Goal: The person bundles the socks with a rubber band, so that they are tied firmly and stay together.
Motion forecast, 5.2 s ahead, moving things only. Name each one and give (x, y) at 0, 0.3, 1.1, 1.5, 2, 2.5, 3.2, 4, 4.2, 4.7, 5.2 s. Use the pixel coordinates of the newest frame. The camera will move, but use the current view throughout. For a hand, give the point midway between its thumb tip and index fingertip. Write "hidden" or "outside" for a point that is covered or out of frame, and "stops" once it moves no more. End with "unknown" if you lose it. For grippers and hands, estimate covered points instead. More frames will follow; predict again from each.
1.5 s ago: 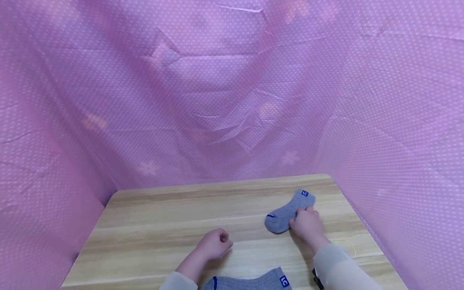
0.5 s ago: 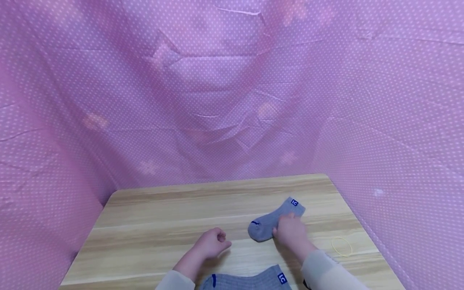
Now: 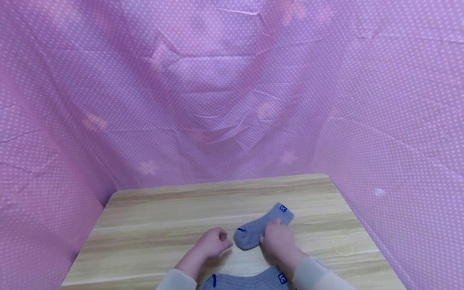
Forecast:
gray sock with blue logo: (262, 228) (257, 230) (257, 231) (256, 235) (254, 236) (250, 236) (247, 239) (245, 257) (245, 262) (245, 275) (245, 282)
left hand: (227, 238) (225, 237) (233, 231) (229, 236) (227, 236) (224, 229) (217, 229) (212, 244) (211, 247) (209, 257) (210, 263)
right hand: (263, 230) (263, 224) (272, 206) (272, 214) (270, 213) (268, 214) (266, 217) (266, 235) (267, 240) (267, 252) (267, 258)

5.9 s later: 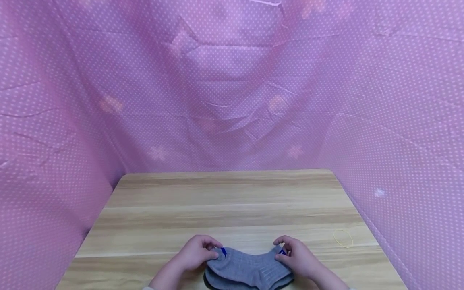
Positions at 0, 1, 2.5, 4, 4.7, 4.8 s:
stack of gray and brown socks: (244, 286) (244, 286) (245, 269) (249, 270) (254, 270) (256, 271)
left hand: (217, 251) (212, 251) (235, 270) (222, 267) (245, 265) (248, 266)
right hand: (271, 250) (266, 253) (249, 270) (270, 251) (301, 236) (304, 235)

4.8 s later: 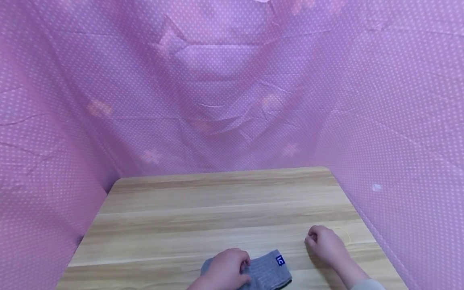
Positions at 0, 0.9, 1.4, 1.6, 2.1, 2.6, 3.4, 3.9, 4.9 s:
gray sock with blue logo: (255, 271) (231, 266) (232, 265) (234, 267) (238, 268) (236, 266) (226, 261) stops
stack of gray and brown socks: (255, 278) (244, 275) (243, 274) (242, 275) (243, 275) (241, 273) (230, 267) stops
yellow rubber band: (343, 236) hidden hidden hidden hidden hidden hidden hidden (312, 243)
left hand: (247, 273) (265, 280) (270, 281) (271, 283) (270, 284) (264, 281) (253, 282) (253, 282) (258, 278)
right hand: (304, 237) (322, 235) (324, 235) (324, 235) (325, 235) (327, 234) (329, 237) (315, 234) (304, 235)

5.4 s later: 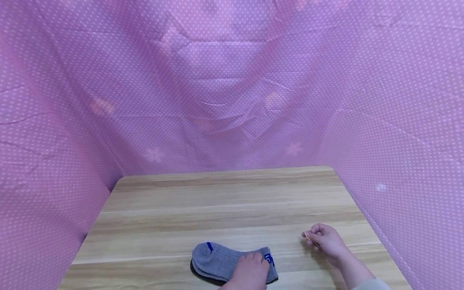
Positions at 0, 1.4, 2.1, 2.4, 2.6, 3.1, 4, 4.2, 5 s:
gray sock with blue logo: (230, 261) (231, 261) (223, 255) (221, 254) (221, 255) (220, 255) (217, 253) stops
stack of gray and brown socks: (233, 267) (234, 267) (229, 260) (228, 259) (228, 259) (228, 258) (228, 256) (227, 256) (231, 253)
yellow rubber band: (310, 240) (305, 236) (287, 237) (278, 241) (275, 243) (269, 247) (260, 247) stops
left hand: (261, 275) (261, 270) (256, 256) (254, 252) (254, 251) (254, 251) (254, 250) (254, 250) (250, 241)
right hand: (305, 234) (291, 227) (278, 235) (271, 241) (268, 243) (263, 247) (254, 246) stops

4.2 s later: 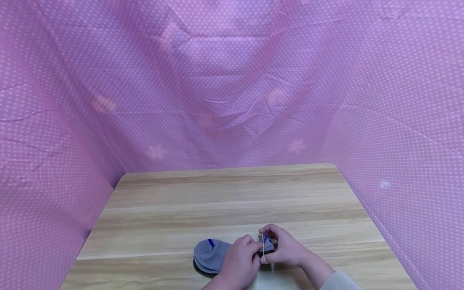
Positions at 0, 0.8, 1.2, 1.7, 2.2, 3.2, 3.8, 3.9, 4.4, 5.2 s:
gray sock with blue logo: (222, 253) (220, 252) (219, 252) (219, 253) (219, 253) (217, 247) (217, 245) (217, 246) (249, 223) (253, 226)
stack of gray and brown socks: (232, 255) (236, 253) (236, 251) (239, 250) (239, 250) (239, 245) (242, 243) (242, 243) (244, 239) (246, 239)
yellow rubber band: (263, 246) (262, 244) (261, 244) (261, 239) (261, 240) (257, 242) (256, 242) (256, 242) (249, 239) (254, 242)
left hand: (258, 249) (254, 241) (249, 235) (251, 233) (250, 233) (254, 235) (252, 233) (252, 235) (242, 232) (246, 235)
right hand: (257, 244) (256, 243) (255, 241) (253, 239) (251, 237) (246, 238) (246, 238) (245, 238) (244, 241) (249, 240)

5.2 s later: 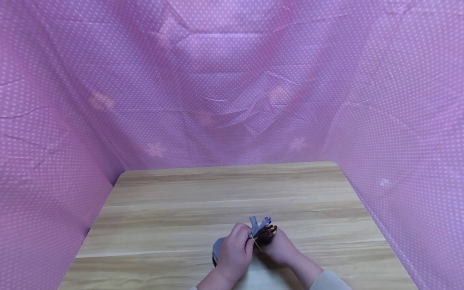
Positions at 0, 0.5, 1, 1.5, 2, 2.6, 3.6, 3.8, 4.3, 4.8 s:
gray sock with blue logo: (255, 227) (257, 226) (248, 221) (241, 219) (239, 219) (238, 217) (265, 236) (269, 241) (269, 241) (267, 236)
stack of gray and brown socks: (249, 240) (250, 240) (252, 235) (251, 239) (249, 239) (249, 241) (262, 248) (263, 253) (264, 254) (263, 248)
yellow rubber band: (256, 242) (261, 245) (257, 239) (261, 231) (265, 225) (275, 228) (273, 241) (269, 245) (268, 249) (262, 245)
left hand: (248, 237) (248, 237) (243, 234) (241, 233) (239, 230) (237, 228) (260, 243) (262, 246) (262, 248) (258, 239)
right hand: (251, 241) (259, 241) (263, 233) (268, 214) (274, 212) (264, 227) (260, 239) (257, 246) (256, 253) (254, 248)

